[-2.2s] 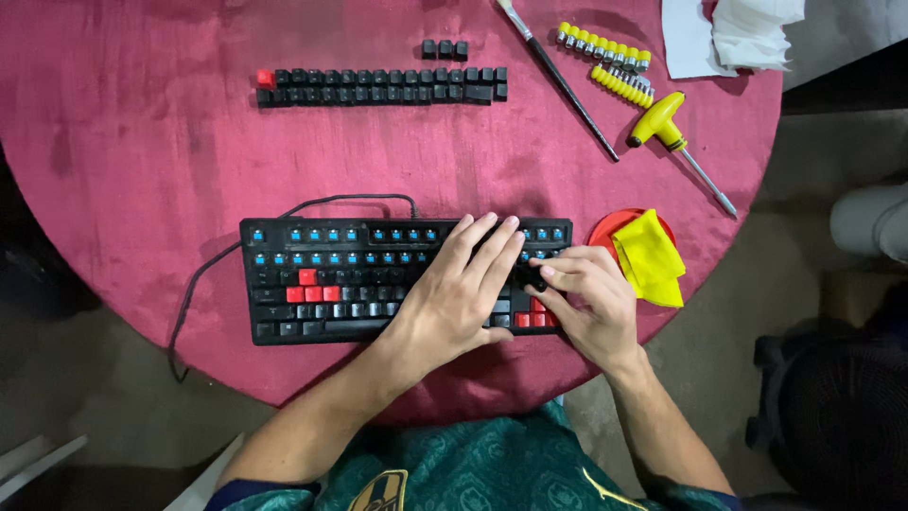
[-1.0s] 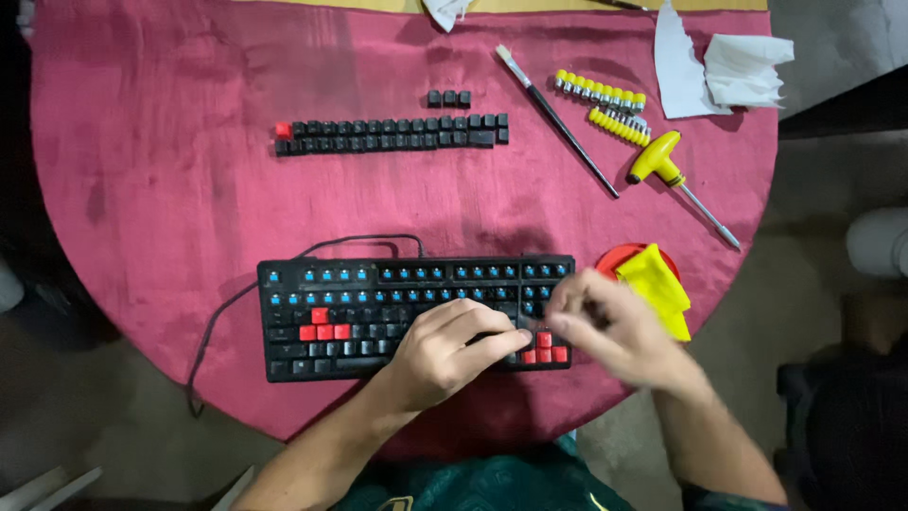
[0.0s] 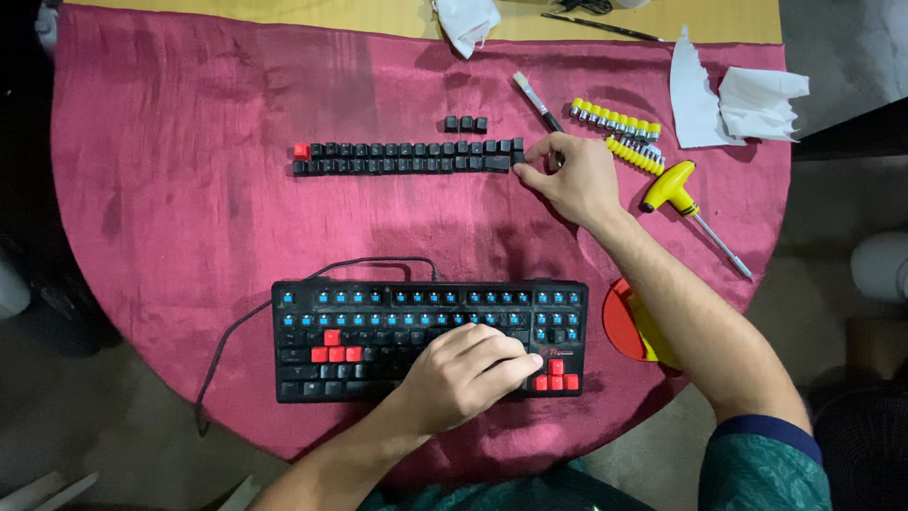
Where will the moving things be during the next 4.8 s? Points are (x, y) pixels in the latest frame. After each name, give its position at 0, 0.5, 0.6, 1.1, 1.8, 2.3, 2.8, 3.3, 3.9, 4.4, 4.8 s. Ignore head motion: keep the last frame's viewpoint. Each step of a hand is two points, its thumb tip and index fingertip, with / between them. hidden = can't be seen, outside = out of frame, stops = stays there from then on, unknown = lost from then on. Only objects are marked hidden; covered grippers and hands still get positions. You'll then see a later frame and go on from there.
black keycap: (518, 159) (517, 157) (519, 156) (519, 157) (532, 151) (538, 137) (528, 137) (530, 142) stops
black keycap puller: (558, 158) (557, 156) (557, 156) (556, 157) (568, 148) (567, 134) (564, 129) (552, 136) (550, 139) stops
right hand: (517, 166)/(530, 164) (514, 164)/(531, 156) (514, 162)/(531, 157) (515, 165)/(531, 161) (523, 163)/(551, 142) (537, 145)/(546, 128) (529, 151)/(532, 122) (519, 158)/(521, 135) (505, 149)/(503, 135) (520, 159)/(523, 143) (517, 156)/(520, 145)

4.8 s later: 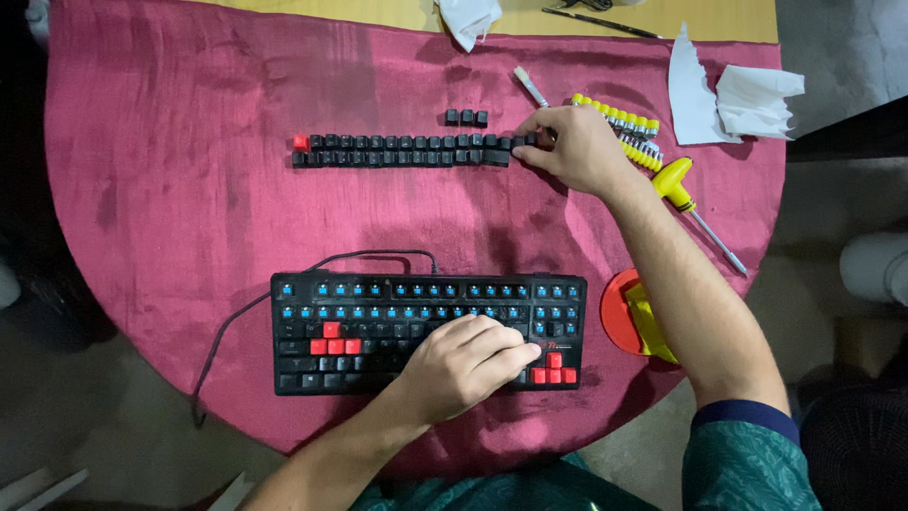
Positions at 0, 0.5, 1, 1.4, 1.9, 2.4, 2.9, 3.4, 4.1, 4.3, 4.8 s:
black keycap puller: (546, 138) (563, 133) (567, 138) (527, 149) (592, 258) hidden hidden hidden hidden hidden (606, 382)
left hand: (522, 355)/(533, 352) (522, 347)/(530, 348) (523, 345)/(533, 345) (524, 347)/(531, 346) (520, 345)/(534, 338) (532, 344)/(553, 334) (510, 312)/(507, 307) (510, 313)/(507, 313) (570, 430)/(576, 398) (574, 428)/(575, 402) (582, 395)/(583, 342)
right hand: (518, 151)/(520, 140) (532, 149)/(537, 135) (530, 157)/(534, 134) (510, 153)/(495, 138) (540, 279)/(560, 268) (538, 358)/(542, 340) (526, 172)/(529, 152) (521, 170)/(527, 161) (582, 428)/(590, 420) (576, 445)/(588, 430) (589, 396)/(606, 376)

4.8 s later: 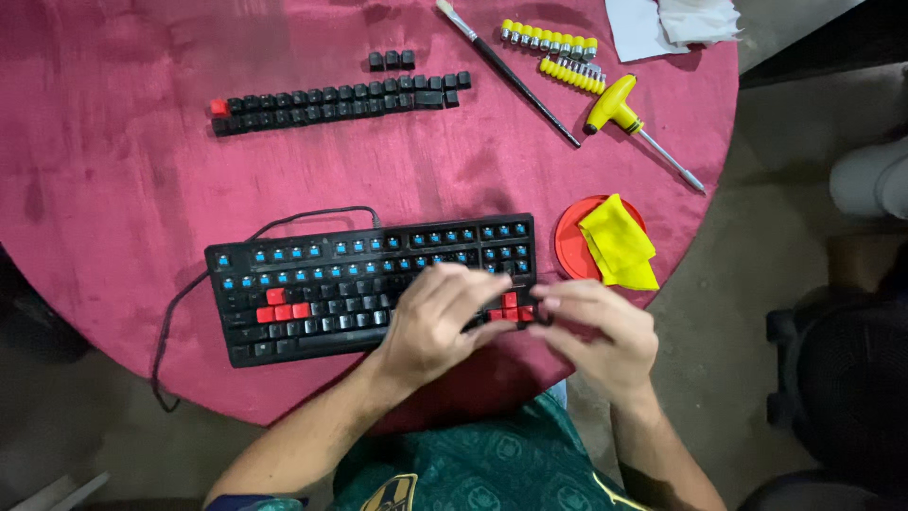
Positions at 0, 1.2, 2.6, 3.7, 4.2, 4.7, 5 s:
black keycap: (506, 267) (505, 268) hidden (471, 98) (465, 94) stops
black keycap puller: (542, 312) (511, 271) (529, 283) (510, 97) (506, 100) (586, 202) (573, 231)
left hand: (517, 328)/(514, 275) (481, 348)/(479, 235) (464, 308)/(482, 299) (463, 280)/(468, 260) (463, 279)/(467, 264) (376, 247)/(378, 236) (324, 275)/(319, 257)
right hand: (528, 329)/(540, 306) (510, 279)/(510, 276) (522, 290)/(513, 285) (472, 110)/(479, 92) (469, 105)/(474, 97) (569, 190)/(557, 208) (600, 260)/(585, 279)

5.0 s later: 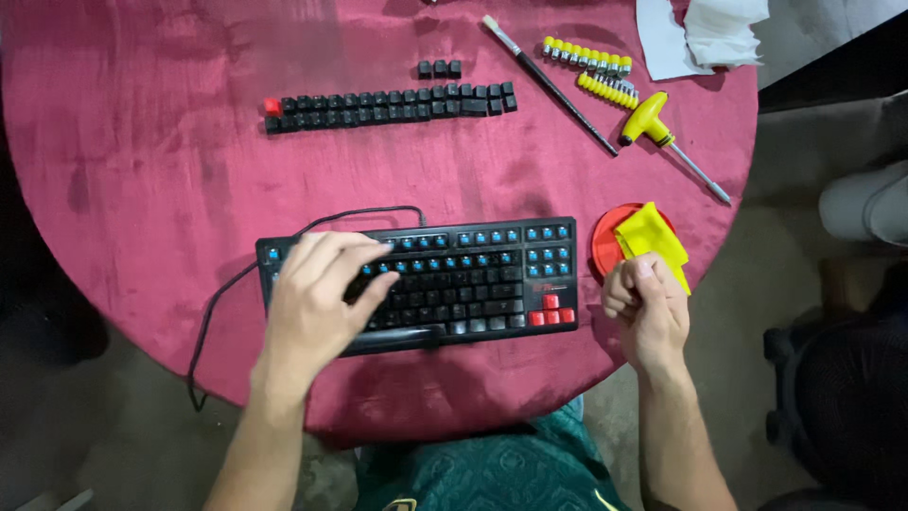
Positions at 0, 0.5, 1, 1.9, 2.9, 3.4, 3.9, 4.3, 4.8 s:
black keycap puller: (630, 232) (605, 272) (575, 296) (512, 345) (522, 278) (520, 275) stops
left hand: (391, 268)/(386, 251) (308, 242)/(306, 215) (492, 377)/(490, 364) (503, 344)/(516, 313) (485, 311)/(482, 243) (487, 310)/(481, 245) (480, 315)/(481, 245) stops
right hand: (646, 263)/(630, 282) (619, 261)/(607, 256) (593, 323)/(571, 331) (514, 371)/(534, 356) (521, 288)/(525, 280) (519, 286)/(523, 280) (501, 294)/(510, 270) (509, 284)/(515, 265) (514, 280)/(518, 264)

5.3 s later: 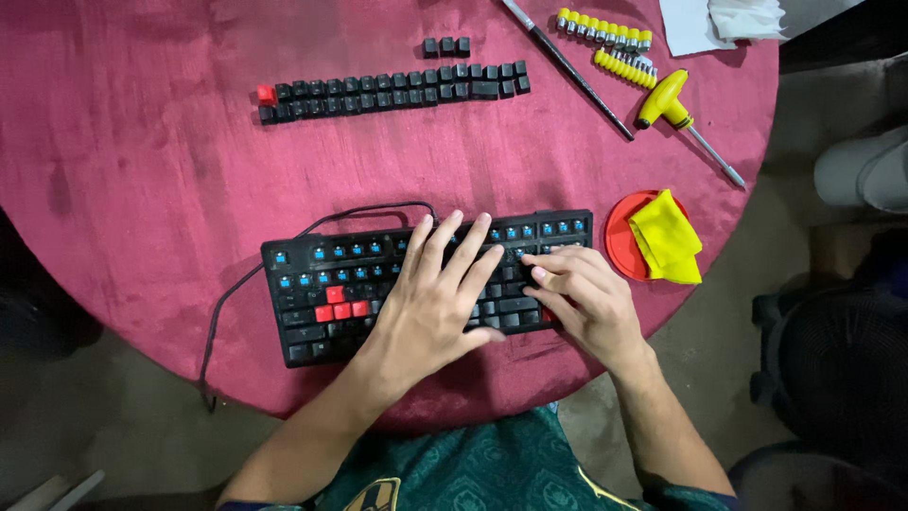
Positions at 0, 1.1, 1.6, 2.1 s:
black keycap puller: (529, 275) (531, 280) (533, 280) (555, 306)
right hand: (526, 288)/(531, 275) (527, 291)/(532, 284) (528, 294)/(533, 283) (563, 341)/(586, 303)

